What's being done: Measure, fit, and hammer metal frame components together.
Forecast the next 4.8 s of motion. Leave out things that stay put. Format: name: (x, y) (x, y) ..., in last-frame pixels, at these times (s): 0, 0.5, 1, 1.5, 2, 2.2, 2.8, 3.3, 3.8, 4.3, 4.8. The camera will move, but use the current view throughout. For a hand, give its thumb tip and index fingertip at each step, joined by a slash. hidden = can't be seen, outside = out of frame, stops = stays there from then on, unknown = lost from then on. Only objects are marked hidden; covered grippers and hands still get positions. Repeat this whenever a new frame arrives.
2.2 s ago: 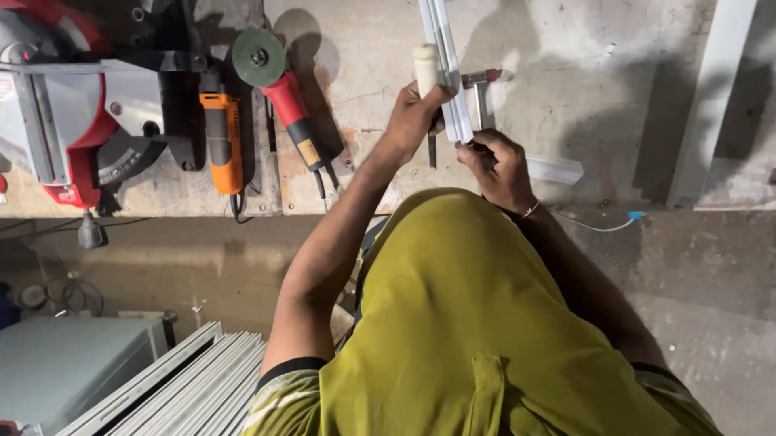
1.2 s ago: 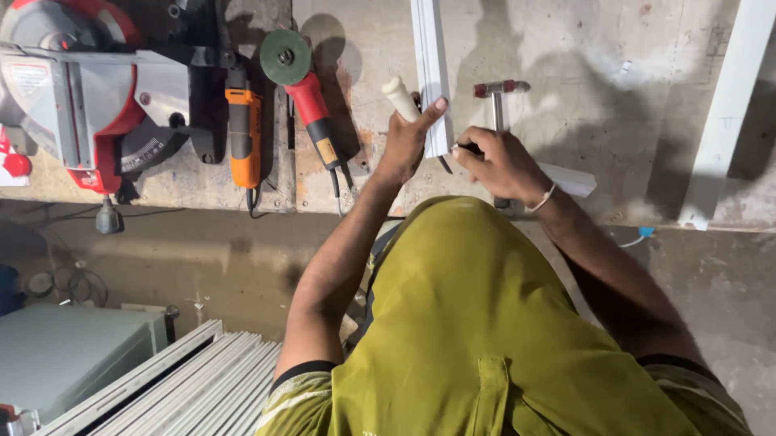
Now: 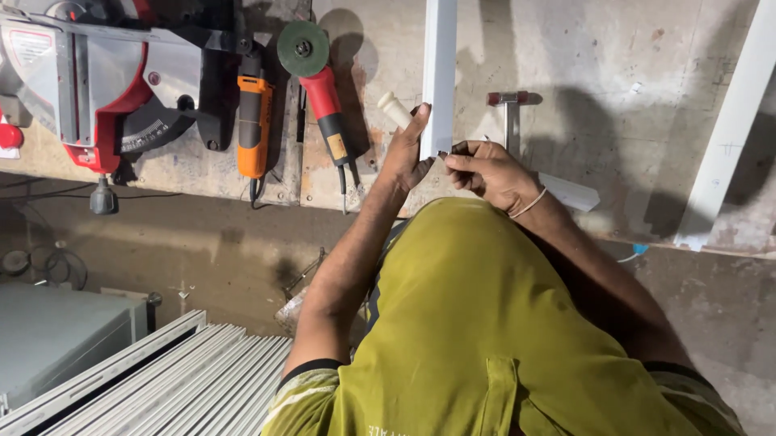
long white metal frame profile: (439, 75) (445, 78) (450, 79) (457, 80) (458, 52) (471, 33) (619, 23) (610, 22) (657, 167) outside outside
chisel with cream handle: (406, 124) (413, 126) (416, 128) (422, 126) (427, 144) (436, 147) (388, 152) (458, 137) stops
left hand: (420, 106)/(437, 107) (432, 110)/(445, 114) (437, 112)/(449, 115) (442, 112)/(456, 118) (442, 125)/(456, 126) (459, 137)/(465, 141) (414, 149)/(407, 145) (562, 107)/(531, 63) (438, 81)/(467, 63) (516, 95)/(521, 46) (405, 169)/(392, 145)
right hand: (453, 160)/(449, 162) (463, 156)/(458, 165) (467, 156)/(465, 164) (466, 167)/(457, 169) (468, 161)/(470, 161) (470, 127)/(470, 127) (541, 161)/(576, 144) (510, 149)/(532, 128) (685, 209)/(745, 171) (681, 198)/(723, 185) (709, 100)/(753, 87)

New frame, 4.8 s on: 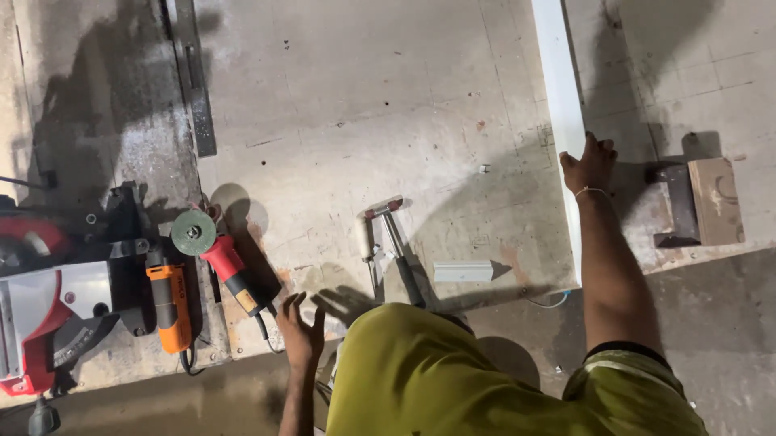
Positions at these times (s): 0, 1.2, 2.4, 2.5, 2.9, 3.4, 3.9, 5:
long white metal frame profile: (561, 103) (555, 206) stops
chisel with cream handle: (369, 254) (369, 254) (362, 258) (361, 250) (356, 243) (294, 253) (311, 249) (314, 247)
short white metal profile piece: (463, 271) (446, 272) (321, 246) stops
left hand: (323, 307)/(304, 293) (366, 287)/(361, 271) (358, 281)/(348, 264) (369, 281)/(353, 248) (350, 262)/(336, 240) (289, 266)/(281, 254) (313, 267)/(304, 253) (314, 268)/(312, 260)
right hand: (561, 156)/(589, 136) (461, 288)/(468, 276) (410, 297)/(411, 290) (412, 307)/(410, 298) (454, 337)/(449, 328) (436, 303)/(446, 287) (408, 298)/(415, 286) (392, 276)/(392, 266)

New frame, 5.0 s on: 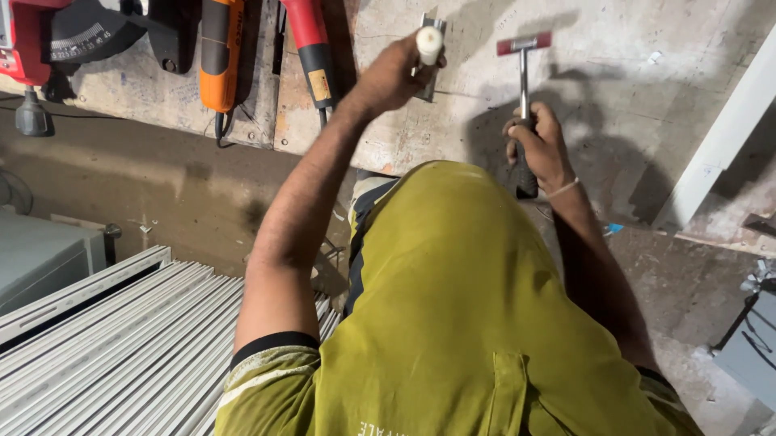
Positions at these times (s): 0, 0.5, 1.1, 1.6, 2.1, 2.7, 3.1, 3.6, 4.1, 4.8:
chisel with cream handle: (428, 51) (406, 62) (420, 68) (422, 69) (424, 70) (427, 69) (428, 66) (442, 56) (426, 56) (431, 62)
red-faced mallet with black grip: (525, 103) (508, 89) (488, 94) (486, 93) (488, 84) (482, 95) (462, 89) (458, 94) (454, 92) (471, 79)
left hand: (434, 73)/(441, 60) (416, 72)/(425, 63) (434, 82)/(429, 66) (435, 83)/(431, 67) (438, 83)/(432, 64) (437, 85)/(432, 67) (436, 86)/(431, 57) (447, 84)/(441, 43) (438, 77)/(430, 37) (442, 81)/(433, 46)
right hand: (513, 128)/(516, 118) (506, 130)/(518, 103) (498, 134)/(508, 89) (498, 131)/(504, 82) (499, 133)/(504, 77) (500, 126)/(509, 85) (468, 108)/(468, 67) (457, 113)/(453, 80) (459, 113)/(453, 75) (473, 109)/(479, 65)

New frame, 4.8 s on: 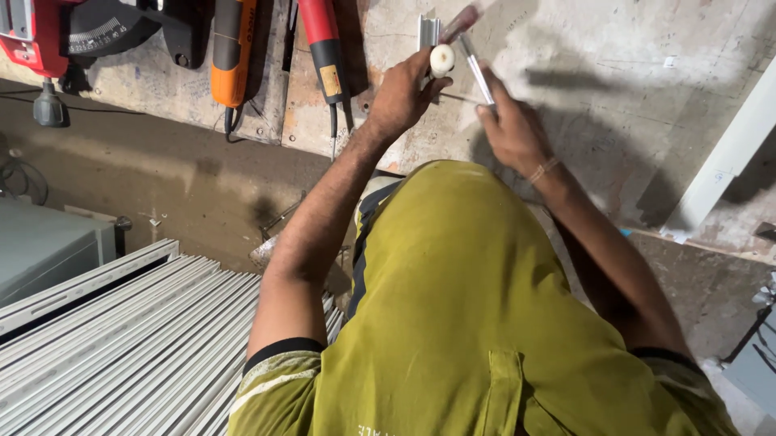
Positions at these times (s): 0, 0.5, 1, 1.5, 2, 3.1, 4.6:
chisel with cream handle: (440, 62) (440, 59) (430, 55) (429, 57) (430, 60) (431, 68) (385, 40)
red-faced mallet with black grip: (480, 80) (536, 73) (462, 91) (462, 91) (463, 93) (491, 98) (527, 117)
left hand: (450, 81)/(442, 46) (450, 86)/(443, 60) (448, 79)/(446, 48) (445, 77)/(441, 44) (445, 80)/(440, 46) (440, 85)/(434, 63) (402, 40)/(384, 28)
right hand: (481, 110)/(488, 66) (520, 111)/(540, 70) (469, 118)/(464, 78) (469, 116)/(467, 79) (469, 119)/(468, 80) (497, 141)/(500, 91) (508, 136)/(522, 116)

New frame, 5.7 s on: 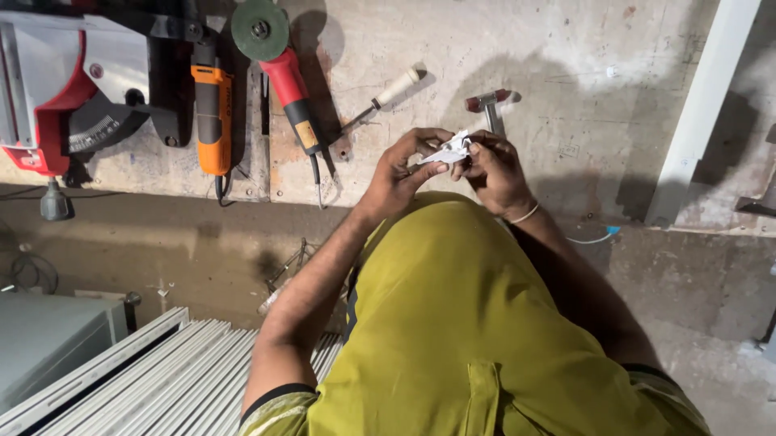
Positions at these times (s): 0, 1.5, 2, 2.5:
short white metal profile piece: (446, 150) (557, 168) (550, 181) (745, 220)
left hand: (444, 168)/(440, 156) (490, 170)/(495, 143) (483, 196)/(485, 154) (493, 166)/(497, 122)
right hand: (474, 147)/(462, 145) (512, 163)/(513, 150) (527, 200)/(553, 167) (638, 217)/(672, 218)

